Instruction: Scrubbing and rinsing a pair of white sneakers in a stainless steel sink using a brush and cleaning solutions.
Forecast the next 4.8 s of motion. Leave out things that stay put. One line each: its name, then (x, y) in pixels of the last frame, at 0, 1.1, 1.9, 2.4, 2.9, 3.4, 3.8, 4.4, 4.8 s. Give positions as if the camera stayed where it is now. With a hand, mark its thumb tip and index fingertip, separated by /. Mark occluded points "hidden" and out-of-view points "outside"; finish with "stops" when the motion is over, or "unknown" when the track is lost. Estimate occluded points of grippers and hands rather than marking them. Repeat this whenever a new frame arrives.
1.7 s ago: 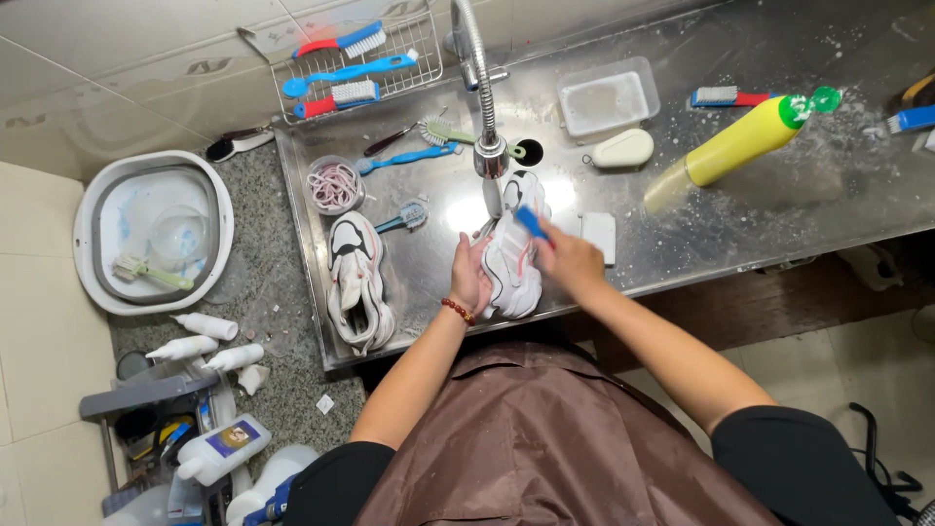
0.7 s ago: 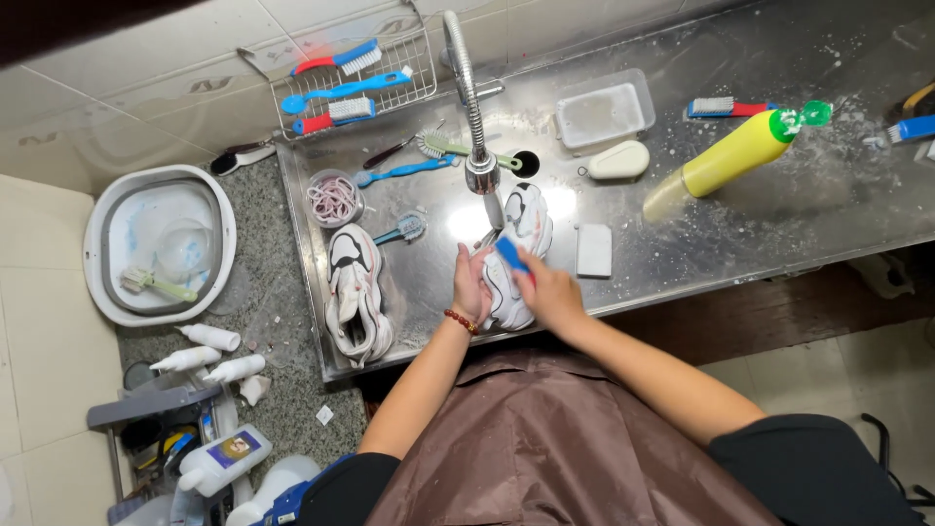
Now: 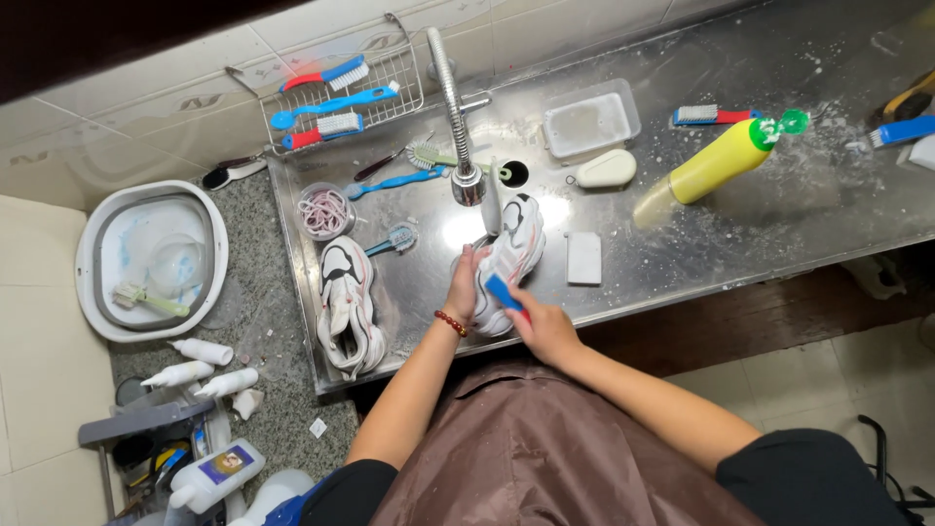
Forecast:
white sneaker with pink and black trim: (508, 263) (498, 270) (472, 272) (490, 271) (494, 261) (491, 264) stops
blue and red scrub brush: (511, 301) (566, 239) (509, 239) (470, 290) (461, 283) (471, 287) (435, 312) (457, 279) (413, 309)
left hand: (461, 245)/(495, 247) (521, 236)/(512, 222) (410, 260)/(416, 249) (428, 307)/(442, 287) (409, 291)/(441, 280) (407, 289)/(440, 277) (389, 288)/(436, 278) (401, 286)/(428, 268) (395, 284)/(425, 278)
right hand: (512, 309)/(513, 284) (544, 247)/(549, 239) (514, 261)/(520, 242) (462, 301)/(473, 271) (447, 311)/(445, 290) (460, 307)/(459, 288) (435, 324)/(430, 300) (454, 291)/(461, 268) (418, 314)/(413, 294)

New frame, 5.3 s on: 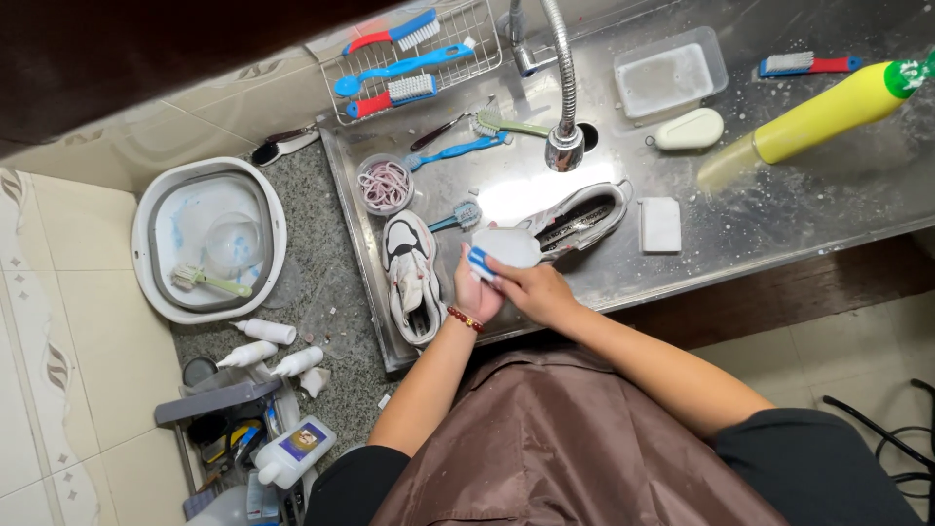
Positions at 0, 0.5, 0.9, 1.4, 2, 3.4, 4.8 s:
white sneaker with pink and black trim: (562, 229) (558, 223) (554, 228) (550, 227) (541, 228) stops
blue and red scrub brush: (491, 270) (492, 276) (516, 267) (506, 258) (490, 263) (487, 246) (504, 253)
left hand: (464, 241)/(496, 225) (460, 234)/(493, 224) (465, 246)/(489, 227) (464, 237)/(484, 216) (462, 238)/(490, 227) (453, 249)/(490, 226) (462, 264)/(477, 242)
right hand: (501, 268)/(493, 249) (504, 282)/(494, 261) (519, 275)/(508, 256) (511, 272)/(502, 250) (502, 285)/(493, 259) (490, 257)/(488, 232) (496, 278)/(492, 258)

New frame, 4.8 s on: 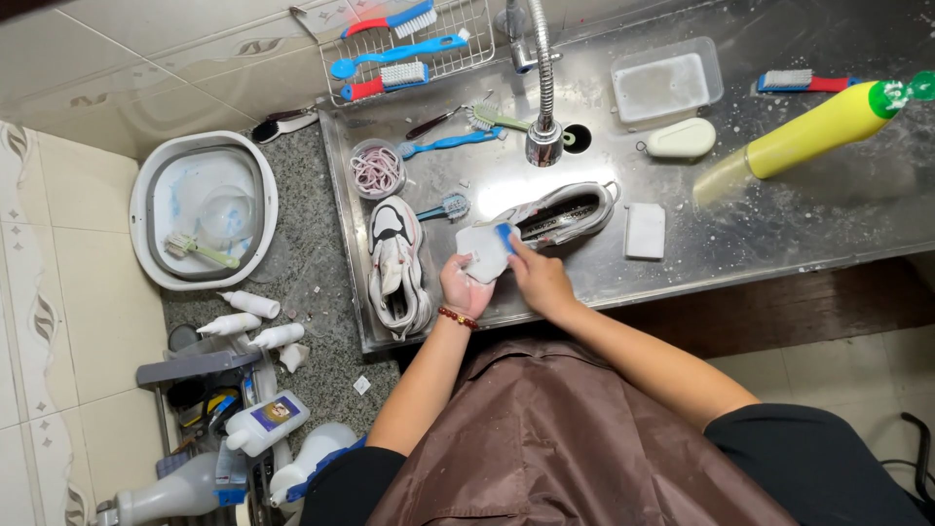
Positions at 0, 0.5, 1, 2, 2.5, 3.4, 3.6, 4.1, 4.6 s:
white sneaker with pink and black trim: (545, 224) (552, 218) (560, 219) (557, 214) (573, 218) (591, 221) stops
blue and red scrub brush: (511, 245) (524, 233) (508, 252) (544, 51) (629, 173) (664, 190) (658, 189) (646, 192) (655, 188)
chrome faucet lever: (546, 57) (546, 57) (546, 57) (513, 60) (519, 30) stops
left hand: (467, 254)/(483, 233) (469, 256)/(489, 232) (470, 250)/(492, 231) (510, 218)/(509, 210) (531, 188)/(529, 180) (542, 190)/(544, 189) (526, 184)/(528, 203) (536, 193)/(556, 180) (538, 167)/(546, 155)
right hand: (501, 269)/(498, 249) (510, 258)/(512, 236) (510, 270)/(506, 243) (528, 54)/(522, 60) (609, 192)/(627, 191) (643, 209)/(653, 196) (640, 208)/(655, 202) (632, 209)/(650, 204) (632, 203)/(648, 186)

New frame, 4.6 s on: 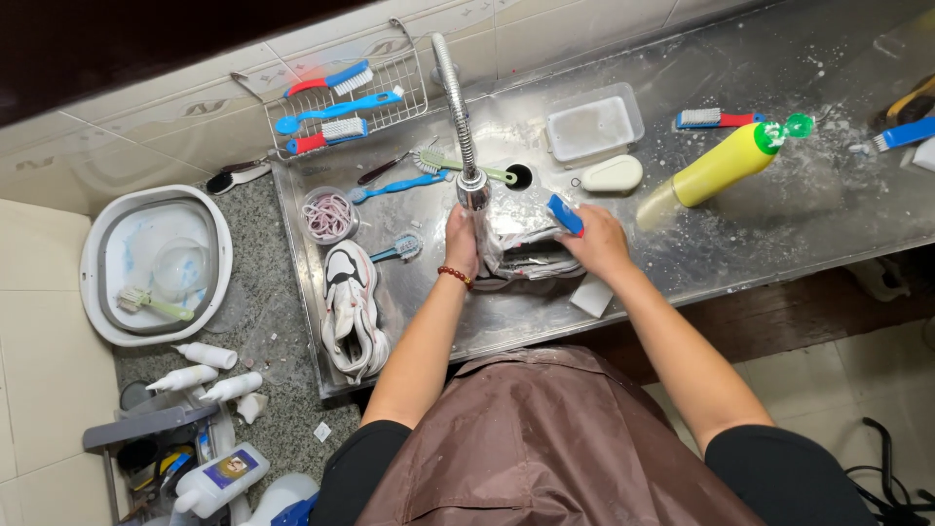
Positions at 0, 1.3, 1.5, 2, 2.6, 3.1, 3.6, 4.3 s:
white sneaker with pink and black trim: (523, 256) (493, 258) (500, 255) (516, 232) (533, 215) (479, 256) (464, 274) (501, 258)
blue and red scrub brush: (571, 221) (527, 242) (543, 234) (590, 218) (625, 233) (576, 224) (558, 233) (558, 233)
left hand: (472, 207)/(479, 195) (479, 210)/(471, 218) (493, 204)/(496, 195) (463, 234)/(477, 218) (462, 192)/(475, 187) (408, 255)/(432, 256) (401, 273)/(422, 272) (438, 225)/(446, 233)
right hand: (557, 236)/(569, 219) (509, 247)/(518, 242) (514, 239)/(534, 237) (559, 217)/(576, 218) (608, 220)/(599, 218) (563, 225)/(570, 232) (484, 254)/(510, 211) (520, 236)/(546, 244)

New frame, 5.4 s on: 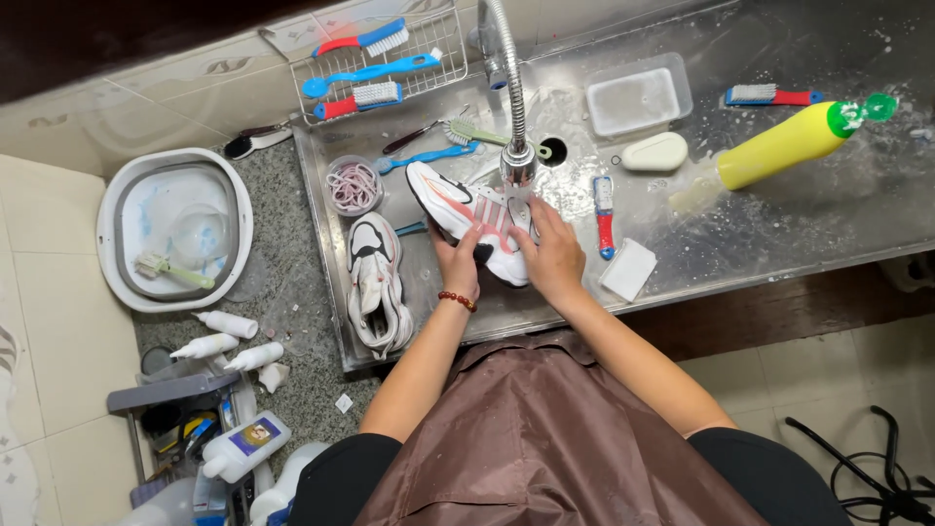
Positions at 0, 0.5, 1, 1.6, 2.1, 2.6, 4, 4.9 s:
white sneaker with pink and black trim: (470, 219) (469, 215) (478, 216) (473, 222) (510, 211) (541, 206) (507, 193) (492, 205)
left hand: (478, 227)/(440, 206) (473, 226)/(451, 204) (466, 214)/(465, 199) (453, 210)/(472, 203) (492, 232)/(475, 202) (505, 216)/(508, 212) (490, 217)/(486, 200) (478, 212)/(483, 202)
right hand: (512, 232)/(531, 200) (523, 246)/(514, 231) (513, 222)/(513, 203) (519, 236)/(527, 200) (527, 228)/(536, 206) (519, 257)/(569, 202) (527, 244)/(547, 205) (520, 261)/(517, 258)

